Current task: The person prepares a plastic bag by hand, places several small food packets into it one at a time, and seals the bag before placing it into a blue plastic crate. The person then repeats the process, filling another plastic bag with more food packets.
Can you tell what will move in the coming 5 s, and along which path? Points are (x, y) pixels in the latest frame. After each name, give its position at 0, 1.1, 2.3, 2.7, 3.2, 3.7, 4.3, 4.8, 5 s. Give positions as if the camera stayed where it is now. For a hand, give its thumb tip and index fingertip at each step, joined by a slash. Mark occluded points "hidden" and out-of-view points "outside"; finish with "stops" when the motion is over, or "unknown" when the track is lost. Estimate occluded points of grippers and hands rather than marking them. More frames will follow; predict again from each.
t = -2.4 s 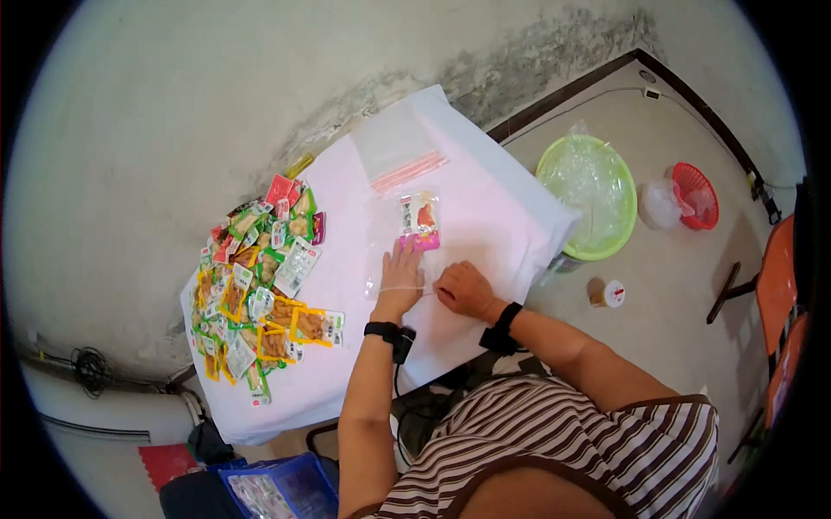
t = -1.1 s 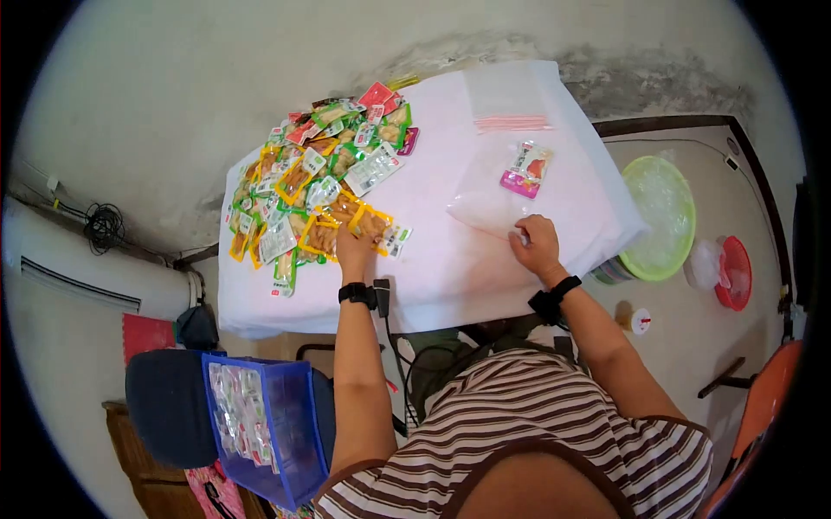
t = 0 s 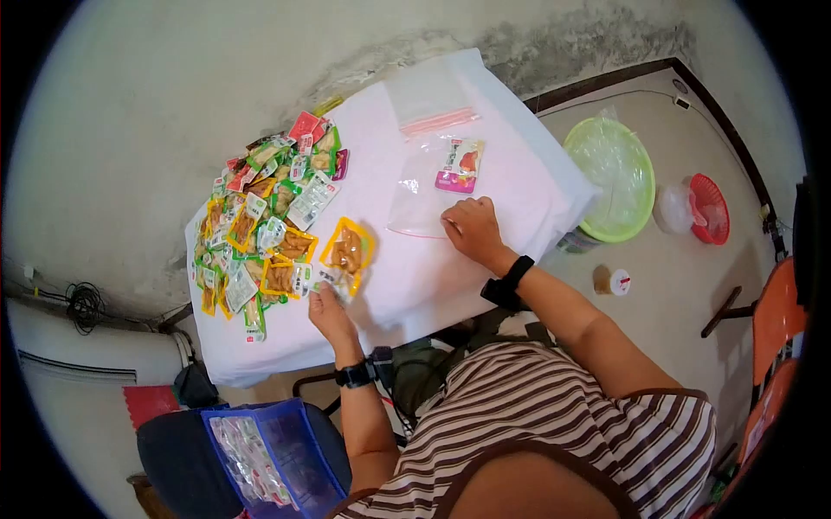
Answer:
yellow snack packet: (344, 257) (423, 180) stops
pink and white snack packet with silver back: (312, 200) (312, 200) (312, 200) (316, 194) (324, 197) (337, 219) stops
green packet of brown snacks: (322, 162) (322, 162) (322, 162) (322, 162) (322, 162) (322, 162) (326, 163) (370, 204) (436, 238)
left hand: (332, 278)/(330, 270) (413, 197)/(416, 191) (442, 270)/(447, 251) (326, 210)/(302, 191) (313, 198)/(316, 203) (317, 192)/(309, 179) (325, 170)/(324, 150) (352, 193)/(359, 189) (410, 233)/(408, 224)
right hand: (446, 219)/(448, 218) (447, 237)/(444, 229) (462, 238)/(452, 222) (460, 243)/(452, 226) (458, 243)/(451, 229) (457, 243)/(451, 229) (458, 246)/(452, 228) (439, 261)/(441, 221) (444, 242)/(438, 231)

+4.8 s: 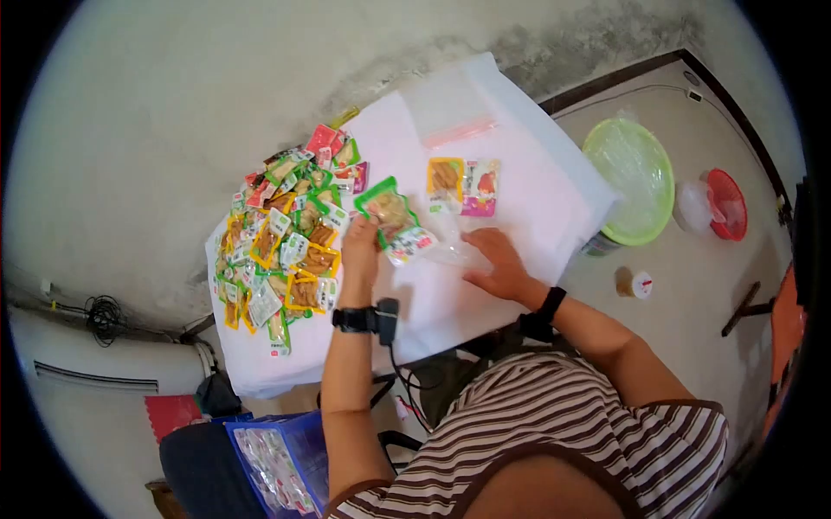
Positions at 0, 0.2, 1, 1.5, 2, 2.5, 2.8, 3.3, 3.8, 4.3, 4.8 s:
clear zip bag: (458, 214) (458, 214) (473, 224) stops
green packet of brown snacks: (393, 221) (461, 252) (489, 279) (452, 215) (444, 198) stops
green packet of pale snacks: (345, 153) (345, 153) (345, 153) (345, 153) (345, 153) (345, 153) (345, 153) (350, 150) (354, 136) (451, 239) (521, 294)
left hand: (375, 210)/(382, 205) (435, 248)/(432, 238) (456, 268)/(456, 257) (459, 266)/(461, 253) (463, 263)/(462, 252) (390, 243)/(382, 233) (357, 211)/(348, 204) (371, 153)/(346, 141) (342, 147)/(343, 146) (412, 226)/(417, 221) (476, 273)/(479, 244)
right hand: (464, 275)/(466, 235) (469, 256)/(463, 245) (501, 280)/(495, 279) (470, 234)/(473, 212) (464, 211)/(461, 195) (477, 279)/(471, 255) (476, 286)/(468, 262) (475, 289)/(469, 265) (474, 288)/(468, 266) (509, 264)/(522, 230) (539, 293)/(529, 289)

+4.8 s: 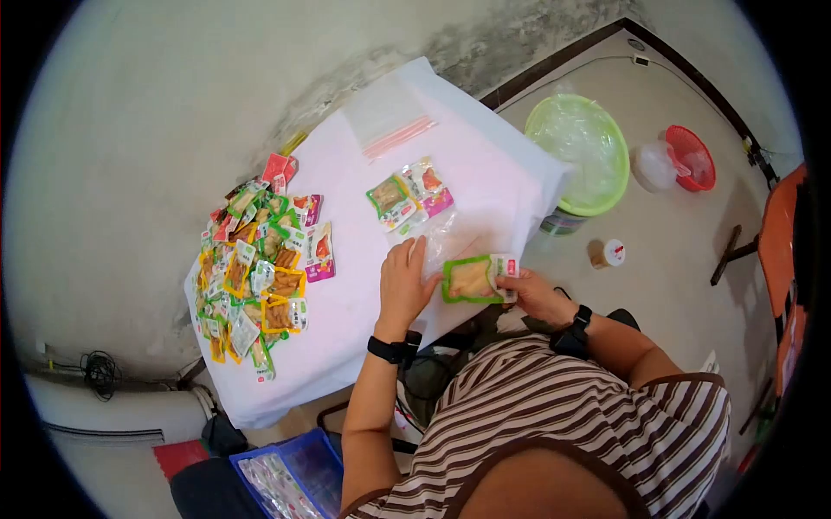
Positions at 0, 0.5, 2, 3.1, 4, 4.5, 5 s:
green packet of pale snacks: (479, 279) (450, 240) (422, 185) stops
left hand: (429, 266)/(425, 237) (421, 253)/(424, 239) (424, 251)/(426, 238) (401, 269)/(399, 253) (294, 317)/(264, 306) (289, 309)/(266, 303) (281, 303)/(276, 307)
right hand: (497, 275)/(488, 273) (457, 250)/(447, 245) (436, 203)/(430, 209) (422, 273)/(410, 246) (430, 288)/(416, 256) stops

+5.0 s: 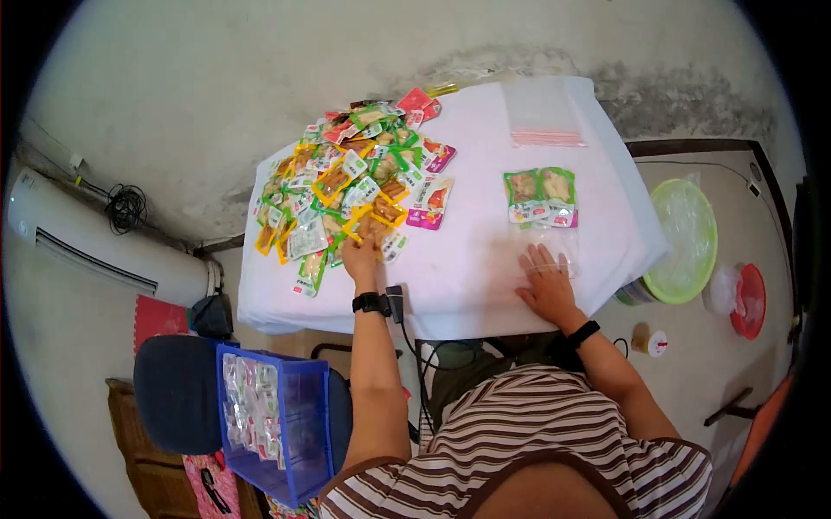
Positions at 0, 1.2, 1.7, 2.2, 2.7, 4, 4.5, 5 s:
yellow snack packet: (373, 231) (476, 171) stops
yellow snack packet: (386, 209) (386, 209) (393, 202) (441, 190) (460, 197) stops
silver-backed snack packet: (308, 239) (314, 224) (344, 204) (379, 187) stops
green packet of pale snacks: (310, 271) (310, 271) (340, 250) (357, 231) (373, 232) stops
green packet of brown snacks: hidden (355, 243) (382, 234) (415, 222) stops
left hand: (370, 230)/(361, 231) (339, 230)/(317, 221) (382, 207)/(361, 192) (395, 204)/(389, 191) (334, 217)/(317, 217) (332, 239)/(325, 235) (519, 291)/(532, 270) (527, 289)/(534, 280)
right hand: (520, 288)/(523, 256) (519, 290)/(522, 255) (518, 290)/(521, 254) (520, 288)/(521, 253) (520, 289)/(524, 255) (516, 287)/(521, 252) (566, 302)/(569, 283) (596, 276)/(595, 263)

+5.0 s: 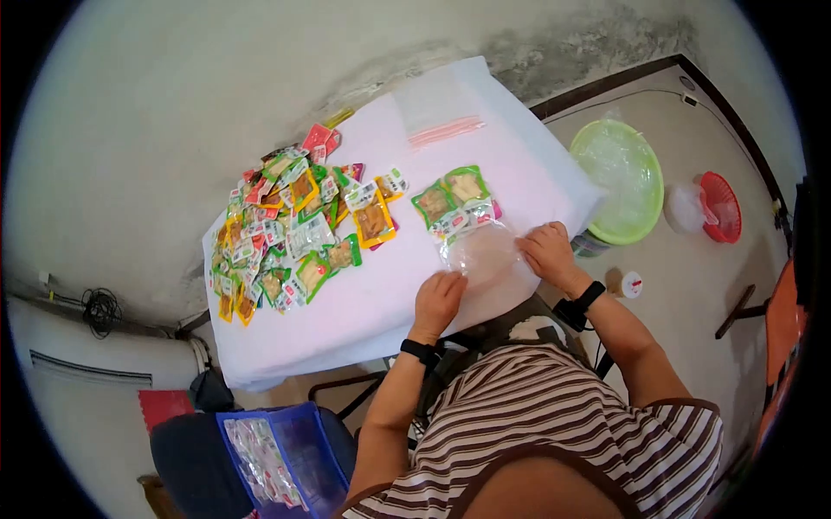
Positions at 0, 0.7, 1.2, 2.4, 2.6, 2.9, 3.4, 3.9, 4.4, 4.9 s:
clear zip bag: (466, 222) (429, 150) (433, 193) (438, 194) (438, 195) (451, 200) (444, 194) (428, 164) (467, 246) (480, 230)
left hand: (460, 285)/(463, 275) (361, 134)/(361, 130) (366, 190)/(366, 189) (367, 187)/(367, 187) (367, 186)/(367, 184) (420, 165)/(408, 146) (407, 168)/(404, 166) (369, 173)/(367, 172) (421, 247)/(423, 246) (469, 270)/(470, 245)
right hand: (527, 249)/(520, 238) (469, 97)/(468, 94) (470, 138)/(471, 137) (481, 143)/(479, 143) (481, 143)/(480, 144) (470, 147)/(470, 147) (474, 141)/(474, 141) (487, 132)/(486, 130) (507, 221)/(507, 227) (505, 216)/(512, 223)

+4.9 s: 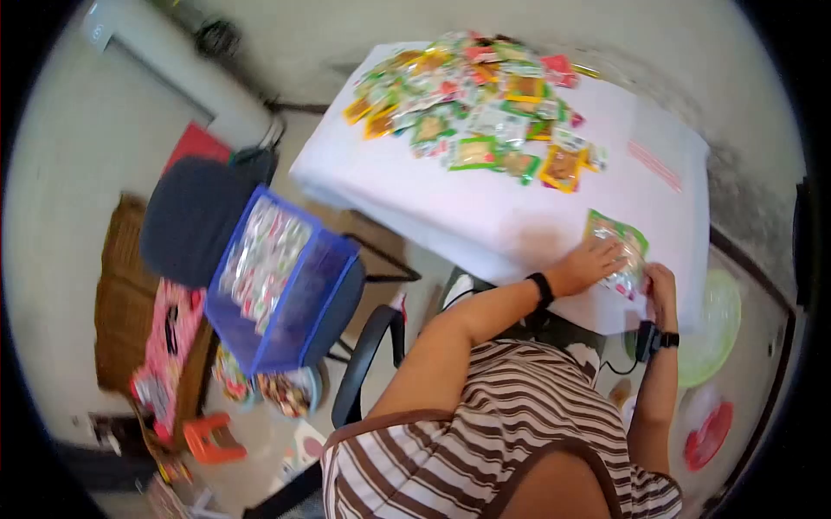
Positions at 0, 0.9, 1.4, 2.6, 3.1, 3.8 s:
clear zip bag: (615, 253) (190, 293) (223, 308) hidden hidden hidden
left hand: (603, 271)/(624, 256) (193, 294)/(194, 297) (224, 316)/(225, 321) (222, 269)/(211, 267) (486, 169)/(494, 156) (568, 223)/(574, 217)
right hand: (646, 263)/(646, 272) (563, 219)/(558, 227) (535, 223)/(531, 231) (581, 240)/(577, 242) (684, 184)/(684, 179) (674, 183)/(673, 182)

